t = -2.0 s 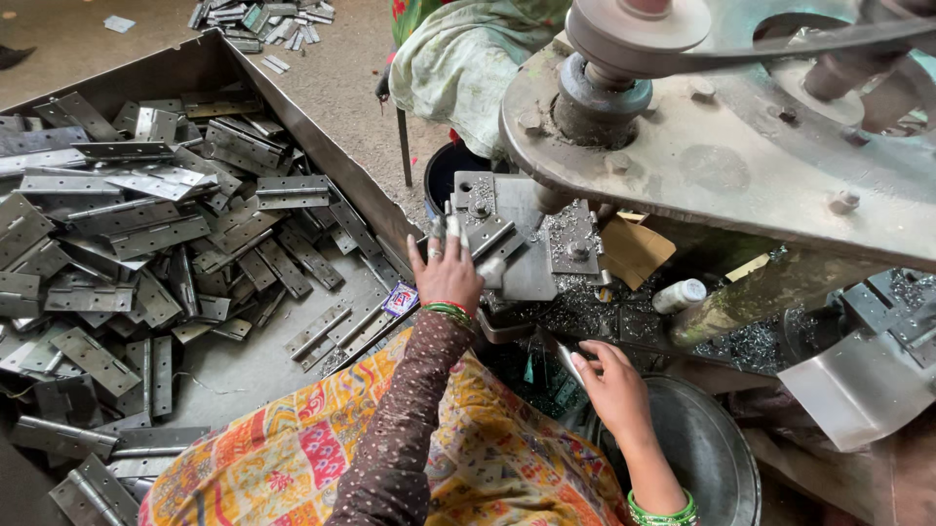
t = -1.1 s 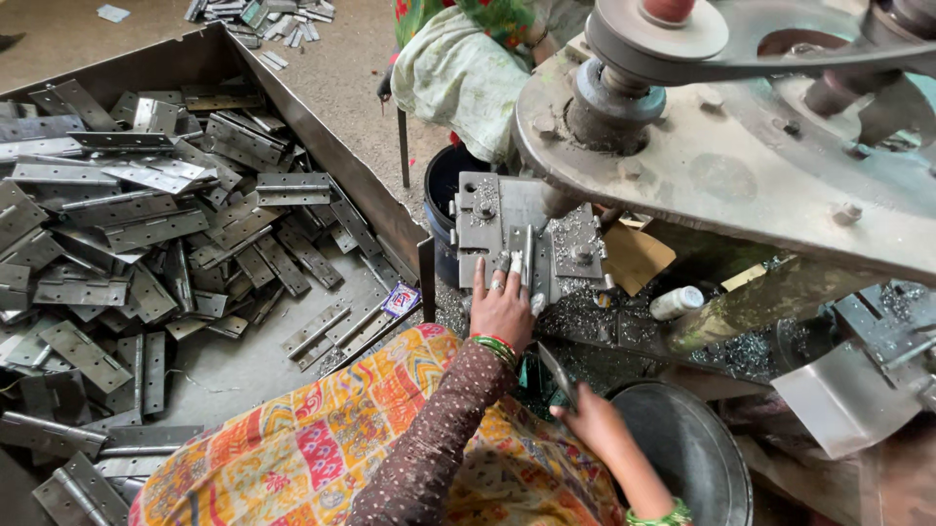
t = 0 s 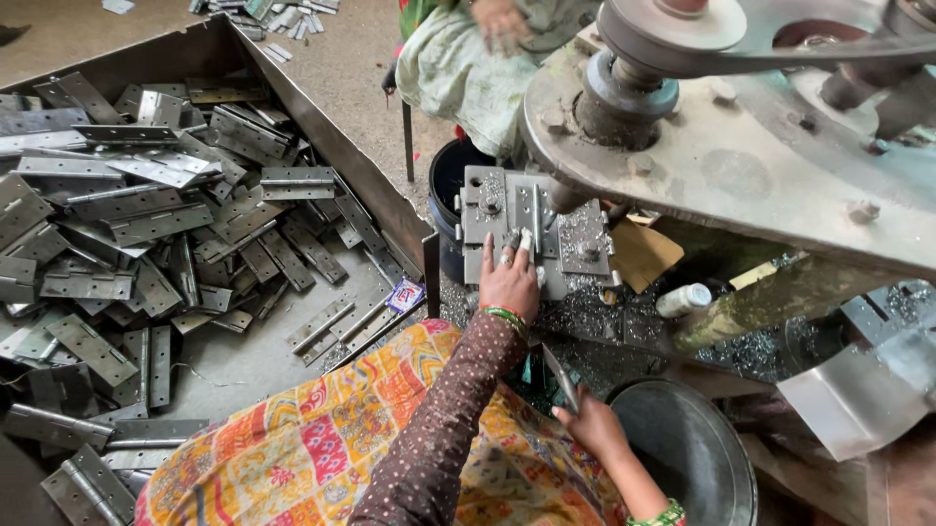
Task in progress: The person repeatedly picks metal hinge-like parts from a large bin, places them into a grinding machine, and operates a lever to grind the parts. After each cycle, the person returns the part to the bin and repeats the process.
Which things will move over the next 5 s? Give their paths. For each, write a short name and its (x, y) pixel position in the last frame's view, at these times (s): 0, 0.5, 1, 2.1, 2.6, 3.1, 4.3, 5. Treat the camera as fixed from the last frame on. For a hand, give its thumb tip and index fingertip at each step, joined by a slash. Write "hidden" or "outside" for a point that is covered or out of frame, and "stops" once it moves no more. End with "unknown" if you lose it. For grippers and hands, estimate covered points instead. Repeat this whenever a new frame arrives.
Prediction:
steel hinge: (534, 219) (532, 193) (532, 197) (529, 211) stops
steel hinge: (88, 489) (88, 489) (88, 489) (88, 489) (43, 521) (213, 393) (306, 300) (525, 271)
metal machine lever: (560, 378) (561, 362) (558, 373) (565, 360) (546, 372) (546, 372) (555, 353) (563, 358)
left hand: (530, 276)/(526, 264) (527, 246)/(522, 243) (528, 249)/(524, 246) (332, 320)/(319, 310) (111, 448)/(63, 485) (278, 373)/(245, 362) (294, 315)/(281, 290) (540, 308)/(521, 288)
right hand: (558, 407)/(579, 403) (555, 393)/(579, 397) (555, 388)/(577, 393) (566, 374)/(587, 370) unknown

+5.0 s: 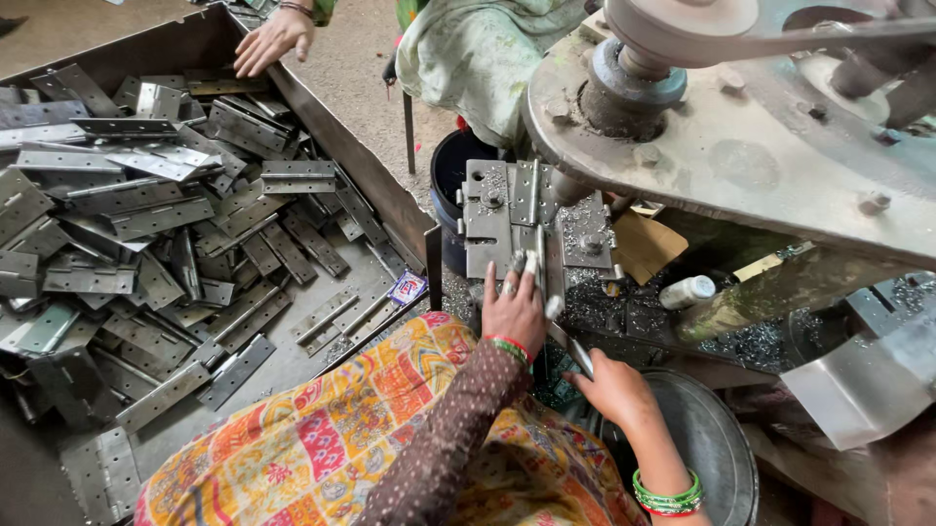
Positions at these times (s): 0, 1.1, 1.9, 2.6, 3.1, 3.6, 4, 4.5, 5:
steel hinge: (538, 266) (534, 230) (534, 203) (532, 251) (546, 253) (514, 245) (534, 253) (537, 249) (534, 228)
metal machine lever: (575, 352) (564, 368) (573, 348) (579, 353) (579, 353) (579, 353) (579, 353) (565, 362) (567, 364)
left hand: (551, 303)/(531, 283) (531, 274)/(527, 252) (529, 258)/(528, 254) (536, 313)/(532, 295) (547, 279)/(546, 273) (508, 261)/(487, 232) (550, 298)/(528, 264) (536, 285)/(529, 264) (532, 270)/(525, 261)
right hand: (565, 374)/(595, 368) (564, 395)/(578, 387) (570, 375)/(596, 373) (589, 348)/(607, 330) (603, 339)/(625, 323) (604, 342)/(622, 326) (594, 346)/(608, 333) (557, 392)/(584, 382) (565, 395)/(580, 392)

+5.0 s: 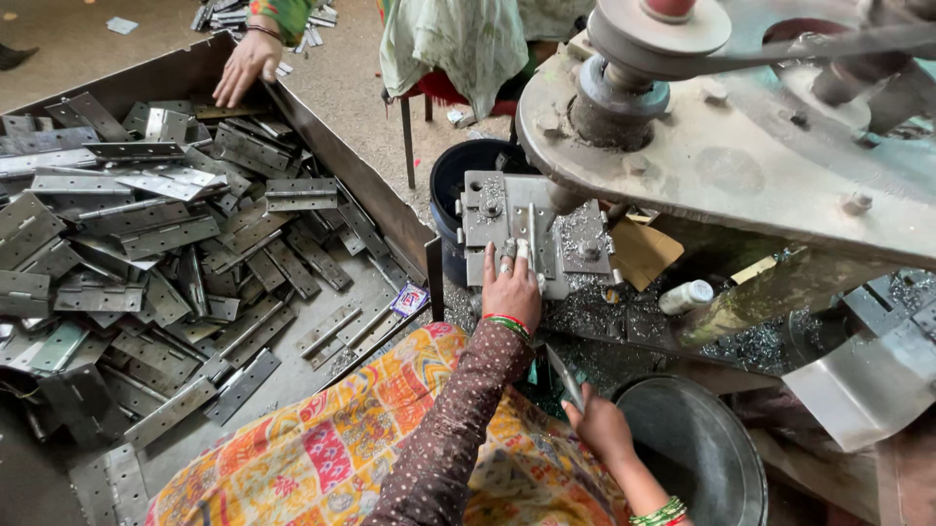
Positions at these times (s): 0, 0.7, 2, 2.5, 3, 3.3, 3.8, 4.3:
steel hinge: (529, 241) (535, 229) (523, 218) stops
steel hinge: (256, 330) (256, 330) (256, 330) (249, 344) (304, 340) (412, 278) (523, 286) (524, 265)
metal machine lever: (565, 377) (568, 374) (445, 419) (445, 419) (505, 385) (537, 367) (555, 358) (550, 385)
left hand: (528, 283)/(522, 274) (532, 282)/(527, 276) (248, 370)/(215, 343) (261, 368)/(220, 354) (299, 354)/(286, 350) (394, 311)/(381, 286) (538, 322)/(520, 301) (529, 310)/(515, 285)
right hand: (564, 408)/(581, 405) (564, 404)/(593, 401) (613, 357)/(626, 357) unknown

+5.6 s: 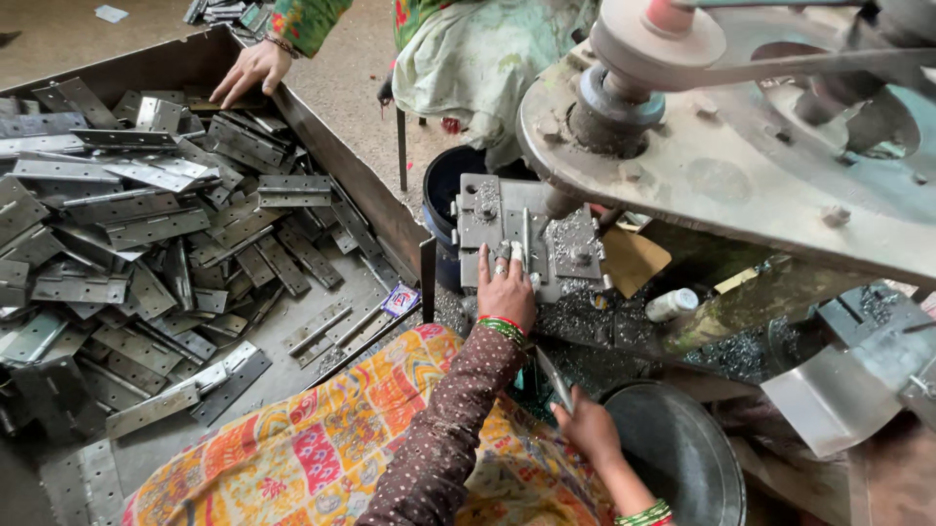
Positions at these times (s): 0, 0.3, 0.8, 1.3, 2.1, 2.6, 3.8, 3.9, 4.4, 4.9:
steel hinge: (525, 244) (528, 235) (526, 220) (524, 217) (495, 272) (502, 268) (525, 256) (524, 252) (527, 235) (529, 234)
metal machine lever: (554, 380) (563, 365) (563, 363) (561, 375) (563, 366) (563, 366) (555, 392) stops
left hand: (523, 288)/(517, 278) (525, 276)/(523, 269) (518, 274)/(517, 271) (516, 267)/(515, 267) (529, 283)/(527, 275) (520, 305)/(489, 270) (523, 294)/(517, 278) (524, 301)/(518, 290) (523, 288)/(521, 281) (524, 296)/(520, 292)
right hand: (551, 409)/(571, 403) (557, 394)/(584, 387) (559, 397)/(584, 394) (557, 396)/(576, 395) (580, 361)/(602, 343) (579, 360)/(600, 345) (553, 416)/(571, 414) (550, 416)/(570, 407) (555, 415)/(571, 417) (555, 410)/(575, 407)

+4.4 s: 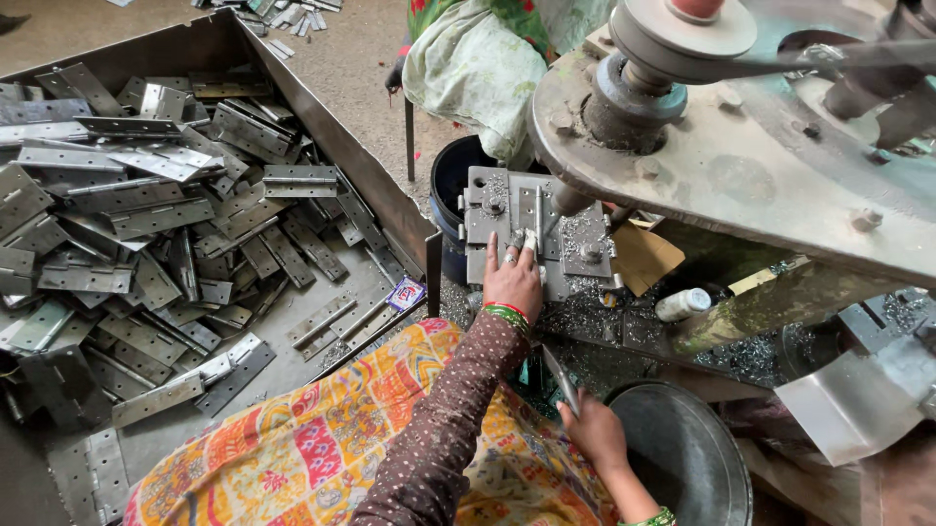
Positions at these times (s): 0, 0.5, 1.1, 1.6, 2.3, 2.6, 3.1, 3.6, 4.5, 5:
steel hinge: (537, 224) (538, 222) (535, 199) (547, 197) (525, 204) stops
steel hinge: (158, 400) (158, 400) (158, 400) (158, 400) (158, 400) (167, 388) (153, 376) (384, 277) (529, 253) (524, 245)
left hand: (531, 276)/(528, 270) (532, 285)/(527, 280) (531, 248)/(523, 243) (540, 250)/(534, 251) (204, 356)/(206, 348) (141, 399)/(151, 376) (137, 399)/(134, 371) (360, 301)/(356, 266) (531, 293)/(520, 267) (524, 282)/(517, 260)
right hand: (558, 405)/(574, 407) (558, 400)/(579, 398) (558, 397)/(582, 405) (562, 394)/(584, 388) (609, 350)/(624, 345) (605, 344)/(620, 344) (607, 345)/(622, 343) (574, 359)/(588, 345) (557, 395)/(576, 386) (560, 394)/(582, 387)

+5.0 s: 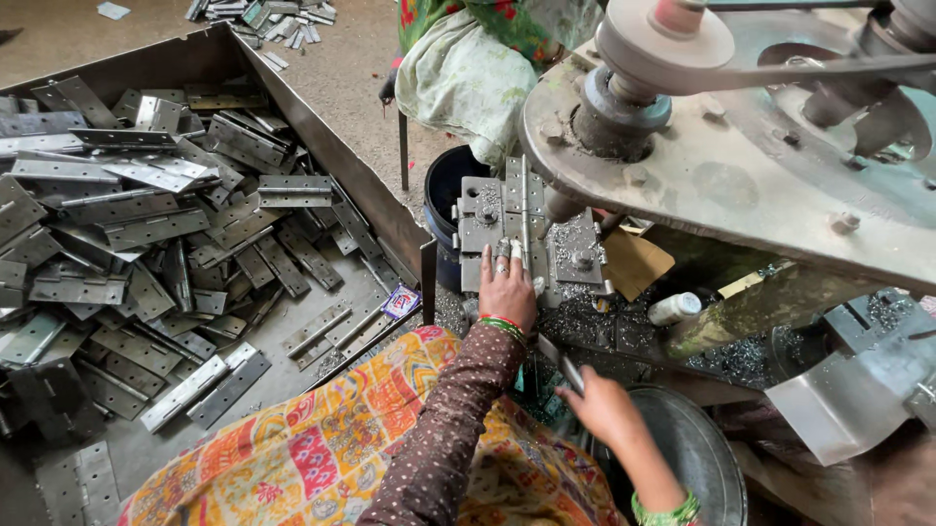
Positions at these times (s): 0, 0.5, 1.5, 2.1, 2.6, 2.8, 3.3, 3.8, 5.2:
steel hinge: (525, 247) (527, 241) (526, 221) (525, 211) (544, 314) (542, 292) (512, 256) (530, 263) (530, 220)
metal machine lever: (565, 367) (564, 356) (555, 375) (552, 381) (574, 376) (574, 376) (574, 376) (558, 372) (555, 373)
left hand: (525, 283)/(517, 262) (526, 285)/(520, 269) (523, 271)/(520, 266) (520, 256)/(514, 252) (543, 337)/(541, 326) (545, 307)/(544, 302) (501, 278)/(488, 259) (536, 301)/(523, 273) (524, 275)/(521, 272)
right hand: (562, 395)/(583, 387) (559, 390)/(586, 382) (549, 403)/(568, 399) (550, 406)/(573, 393) (596, 354)/(611, 342) (595, 356)/(611, 343) (596, 358)/(611, 346) (556, 392)/(584, 367) (548, 404)/(569, 392)

